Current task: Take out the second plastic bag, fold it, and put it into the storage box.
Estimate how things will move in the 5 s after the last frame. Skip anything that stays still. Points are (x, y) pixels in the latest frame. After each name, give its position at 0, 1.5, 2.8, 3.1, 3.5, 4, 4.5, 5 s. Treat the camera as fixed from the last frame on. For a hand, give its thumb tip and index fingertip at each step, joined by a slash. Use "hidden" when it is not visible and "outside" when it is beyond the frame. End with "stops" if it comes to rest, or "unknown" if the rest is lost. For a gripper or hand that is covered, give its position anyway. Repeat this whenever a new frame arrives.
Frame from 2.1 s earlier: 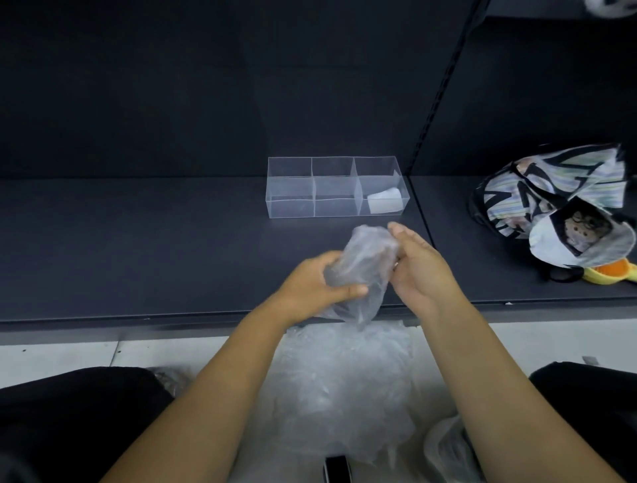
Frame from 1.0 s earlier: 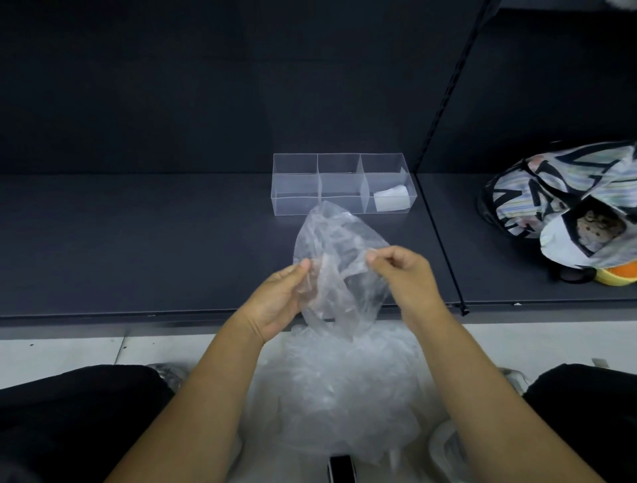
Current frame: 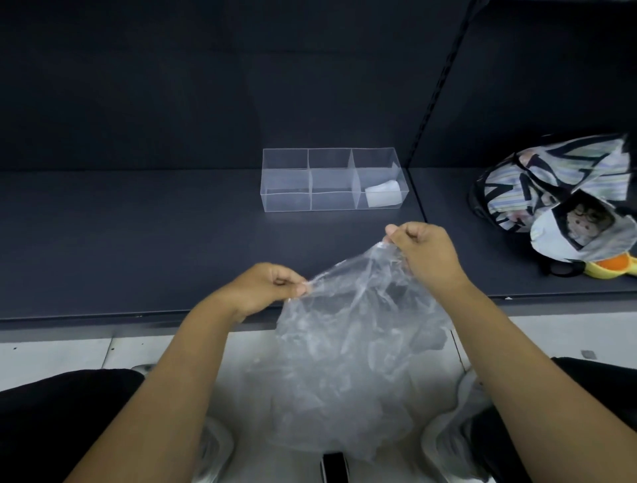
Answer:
clear plastic bag: (358, 319) (292, 296) (297, 295) (308, 280) (315, 291) (307, 275) (311, 272) (313, 277)
left hand: (307, 291)/(310, 290) (241, 239)/(249, 254) (245, 243)/(243, 254) (250, 226)/(254, 236) (270, 278)/(276, 296) (253, 276)/(253, 290) (262, 278)/(260, 288) (268, 300)/(262, 312)
right hand: (388, 224)/(388, 249) (368, 252)/(370, 246) (373, 248)/(377, 251) (406, 225)/(409, 215) (387, 276)/(383, 276) (395, 281)/(396, 313) (391, 298)/(390, 296) (418, 264)/(413, 285)

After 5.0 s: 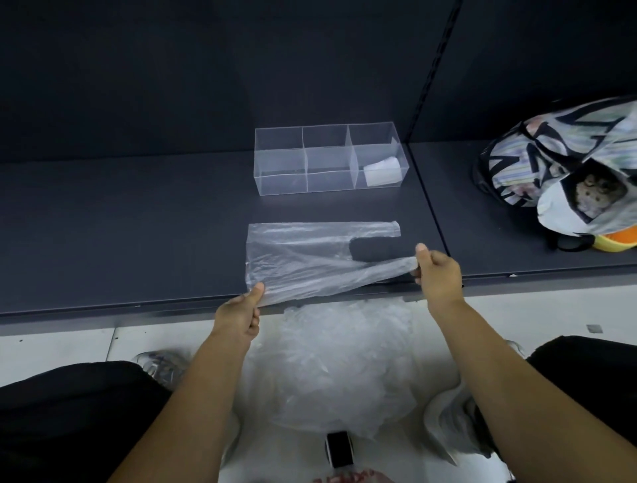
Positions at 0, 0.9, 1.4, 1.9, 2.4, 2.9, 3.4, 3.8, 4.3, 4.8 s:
clear plastic bag: (311, 261) (283, 258) (293, 268) (286, 262) (295, 274) (302, 286) (316, 290) (315, 288) (321, 282) (324, 277)
left hand: (265, 286)/(260, 298) (361, 262)/(352, 243) (325, 249)/(328, 259) (336, 270)/(331, 268) (326, 239)/(322, 260) (314, 229)/(314, 248) (337, 259)/(331, 268) (345, 282)/(340, 277) (347, 233)/(351, 233) (319, 225)/(326, 221)
right hand: (419, 244)/(413, 265) (364, 257)/(371, 259) (360, 255)/(347, 263) (354, 259)/(350, 254) (343, 261)/(337, 271) (356, 240)/(362, 259) (365, 255)/(378, 258) (375, 237)/(372, 249) (379, 240)/(367, 234) (384, 221)/(380, 225)

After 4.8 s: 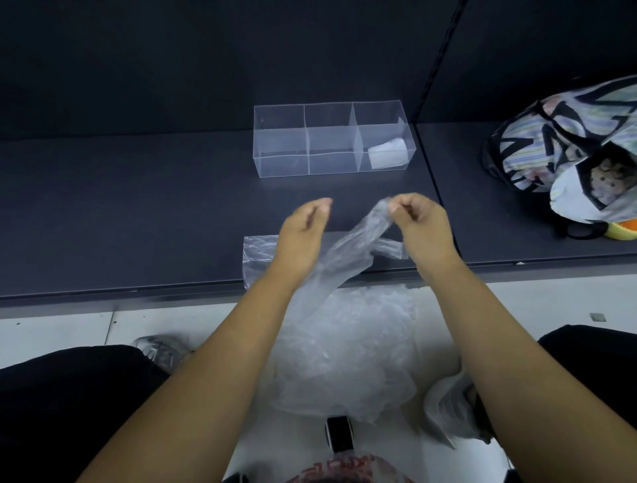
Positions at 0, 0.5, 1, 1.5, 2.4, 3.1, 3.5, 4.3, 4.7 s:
clear plastic bag: (326, 264) (333, 239) (329, 226) (321, 228) (317, 221) (318, 217) stops
left hand: (322, 209)/(329, 204) (306, 236)/(278, 212) (304, 221)/(285, 203) (314, 266)/(294, 232) (255, 223)/(257, 224) (290, 216)/(287, 198) (300, 228)/(286, 199) (304, 236)/(285, 203) (315, 243)/(296, 199)
right hand: (391, 205)/(386, 210) (446, 244)/(437, 246) (434, 248)/(428, 253) (453, 254)/(458, 247) (403, 219)/(404, 229) (397, 193)/(410, 205) (340, 210)/(350, 232) (329, 215)/(343, 189) (353, 239)/(357, 223)

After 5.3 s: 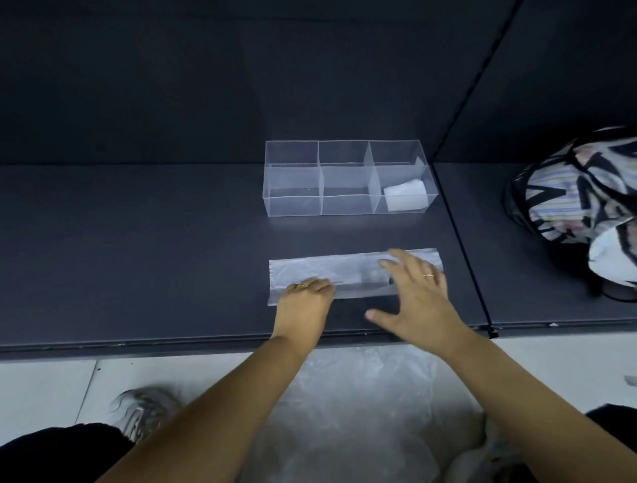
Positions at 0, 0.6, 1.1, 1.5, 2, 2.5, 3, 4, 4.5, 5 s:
clear plastic bag: (346, 275) (344, 279) (350, 277) (351, 277) (358, 276) (362, 298) (345, 290) (333, 293) (344, 300) (343, 297)
left hand: (312, 321)/(323, 311) (278, 279)/(278, 286) (336, 298)/(322, 264) (337, 306)/(319, 269) (339, 307)/(320, 268) (359, 316)/(339, 269) (392, 280)/(396, 279) (289, 250)/(290, 241) (361, 326)/(373, 304) (338, 280)/(345, 285)
right hand: (369, 311)/(378, 266) (386, 270)/(387, 288) (386, 266)/(388, 280) (350, 293)/(359, 260) (424, 264)/(428, 255) (438, 321)/(441, 313) (416, 258)/(392, 256) (364, 306)/(366, 299) (374, 304)/(373, 305) (353, 302)/(355, 301)

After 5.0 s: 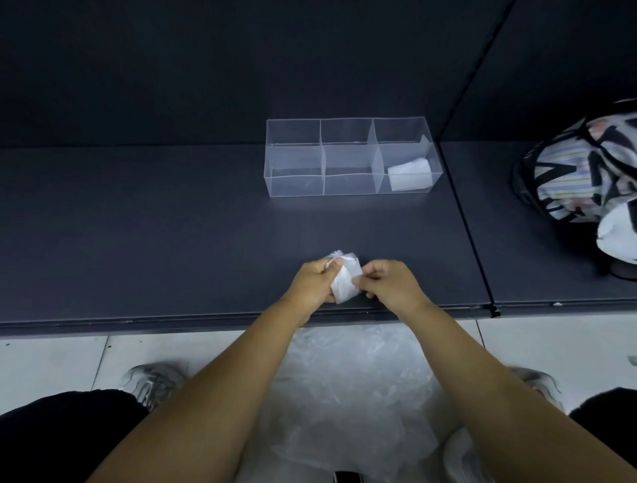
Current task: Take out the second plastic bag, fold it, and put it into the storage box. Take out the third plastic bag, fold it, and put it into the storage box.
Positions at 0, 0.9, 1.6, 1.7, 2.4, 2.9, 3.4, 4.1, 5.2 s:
clear plastic bag: (344, 276) (343, 273) (345, 269) (351, 269) (411, 161) (403, 176) stops
clear plastic bag: hidden hidden hidden hidden hidden hidden hidden (390, 294) (366, 308)
left hand: (340, 259)/(346, 265) (348, 291)/(329, 248) (353, 281)/(314, 252) (356, 264)/(315, 242) (364, 188)/(352, 156) (357, 214)/(342, 178) (319, 313)/(298, 275) (343, 265)/(366, 274) (272, 247)/(247, 235)
right hand: (355, 282)/(356, 280) (365, 282)/(373, 280) (356, 275)/(364, 264) (362, 273)/(370, 254) (427, 155)/(429, 154) (423, 164)/(440, 156) (337, 402)/(357, 370) (432, 223)/(432, 264) (431, 268)/(441, 287)

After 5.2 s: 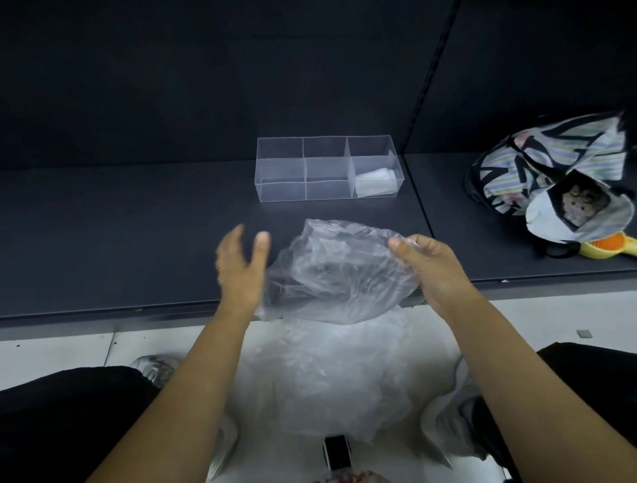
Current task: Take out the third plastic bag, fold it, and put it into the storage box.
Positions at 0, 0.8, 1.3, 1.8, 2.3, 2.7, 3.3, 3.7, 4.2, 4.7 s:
clear plastic bag: (338, 274) (330, 263) (340, 294) (348, 277) (325, 279) (321, 280) (308, 276) (304, 267) (310, 270) (306, 273)
left hand: (263, 232)/(243, 227) (285, 221)/(288, 217) (274, 235)/(274, 239) (300, 201)/(303, 208) (269, 219)/(273, 234) (290, 234)/(290, 241) (273, 231)/(271, 237) (260, 227)/(258, 226) (260, 235)/(263, 239) (230, 270)/(237, 285)
right hand: (385, 239)/(394, 254) (400, 236)/(394, 212) (395, 225)/(394, 234) (371, 237)/(371, 235) (400, 221)/(394, 243) (412, 254)/(409, 250) (423, 226)/(418, 226) (437, 194)/(423, 202) (403, 221)/(402, 215) (389, 311)/(390, 316)

